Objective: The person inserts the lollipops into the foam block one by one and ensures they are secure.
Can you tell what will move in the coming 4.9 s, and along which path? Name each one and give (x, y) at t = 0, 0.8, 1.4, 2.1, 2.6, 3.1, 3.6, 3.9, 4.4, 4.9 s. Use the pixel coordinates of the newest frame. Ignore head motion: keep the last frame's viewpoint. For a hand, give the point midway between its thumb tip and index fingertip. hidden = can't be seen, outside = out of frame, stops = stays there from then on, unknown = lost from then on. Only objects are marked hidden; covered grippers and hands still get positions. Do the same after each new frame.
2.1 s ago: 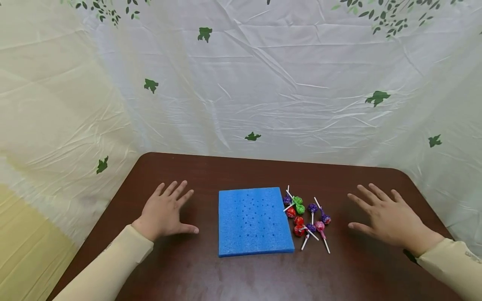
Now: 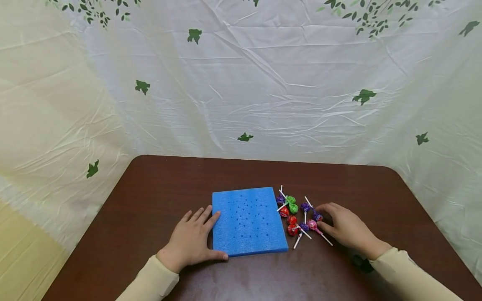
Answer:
purple lollipop: (318, 217) (318, 214) (315, 204) (289, 191) (274, 186) (257, 181) (242, 184) (232, 187) stops
right hand: (323, 215) (323, 213) (319, 204) (294, 189) (279, 184) (263, 179) (248, 181) (239, 184) (236, 186) (236, 187)

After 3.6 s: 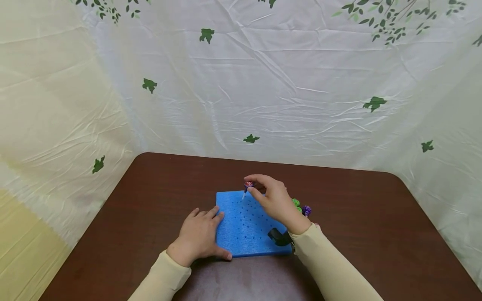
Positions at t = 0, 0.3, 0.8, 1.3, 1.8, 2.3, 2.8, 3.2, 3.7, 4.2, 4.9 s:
purple lollipop: (249, 186) (238, 188) (236, 189) (235, 190) stops
right hand: (254, 183) (245, 185) (242, 187) (242, 188) (242, 190) (243, 190) (249, 186) (281, 179) (308, 188) (318, 194) (315, 201)

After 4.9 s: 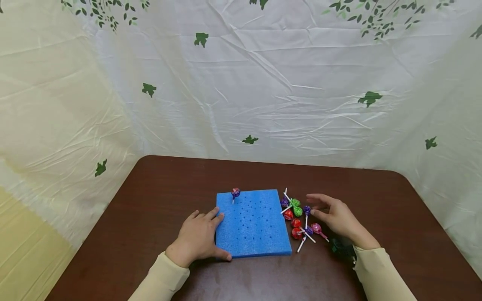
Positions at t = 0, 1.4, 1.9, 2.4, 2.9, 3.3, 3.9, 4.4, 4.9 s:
purple lollipop: (307, 210) (309, 221) (312, 213) (308, 205) (305, 205) (301, 204) (288, 195) (273, 191) (259, 188)
left hand: (236, 233) (232, 241) (232, 241) unknown
right hand: (315, 203) (314, 218) (318, 212) (313, 205) (309, 204) (306, 204) (293, 195) (279, 191) (265, 187)

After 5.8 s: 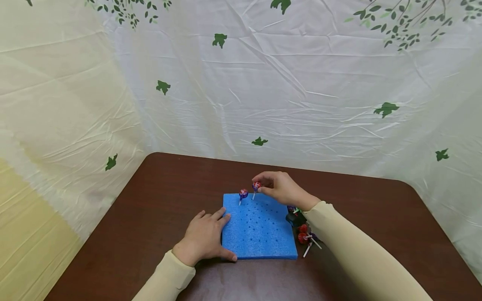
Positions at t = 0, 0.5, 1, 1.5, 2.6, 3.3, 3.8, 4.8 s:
right hand: (264, 185) (263, 185) (263, 187) (262, 190) (265, 187) (281, 184) (294, 188) (310, 204)

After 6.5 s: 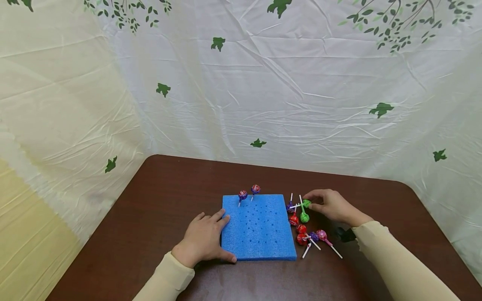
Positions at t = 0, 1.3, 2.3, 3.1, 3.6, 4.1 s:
green lollipop: (307, 204) (316, 194) (305, 180) (287, 185) (278, 190) (275, 191)
right hand: (313, 202) (321, 192) (310, 178) (292, 183) (283, 188) (281, 190)

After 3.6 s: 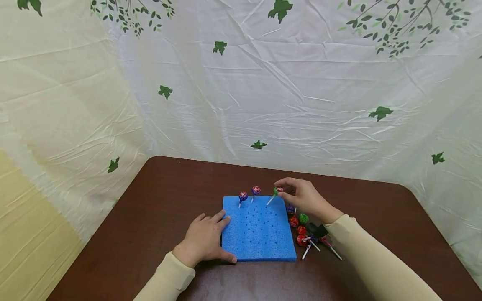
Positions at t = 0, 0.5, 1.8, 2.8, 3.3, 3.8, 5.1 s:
right hand: (283, 189) (281, 191) (277, 195) (276, 193) (276, 194) (276, 194) (304, 194)

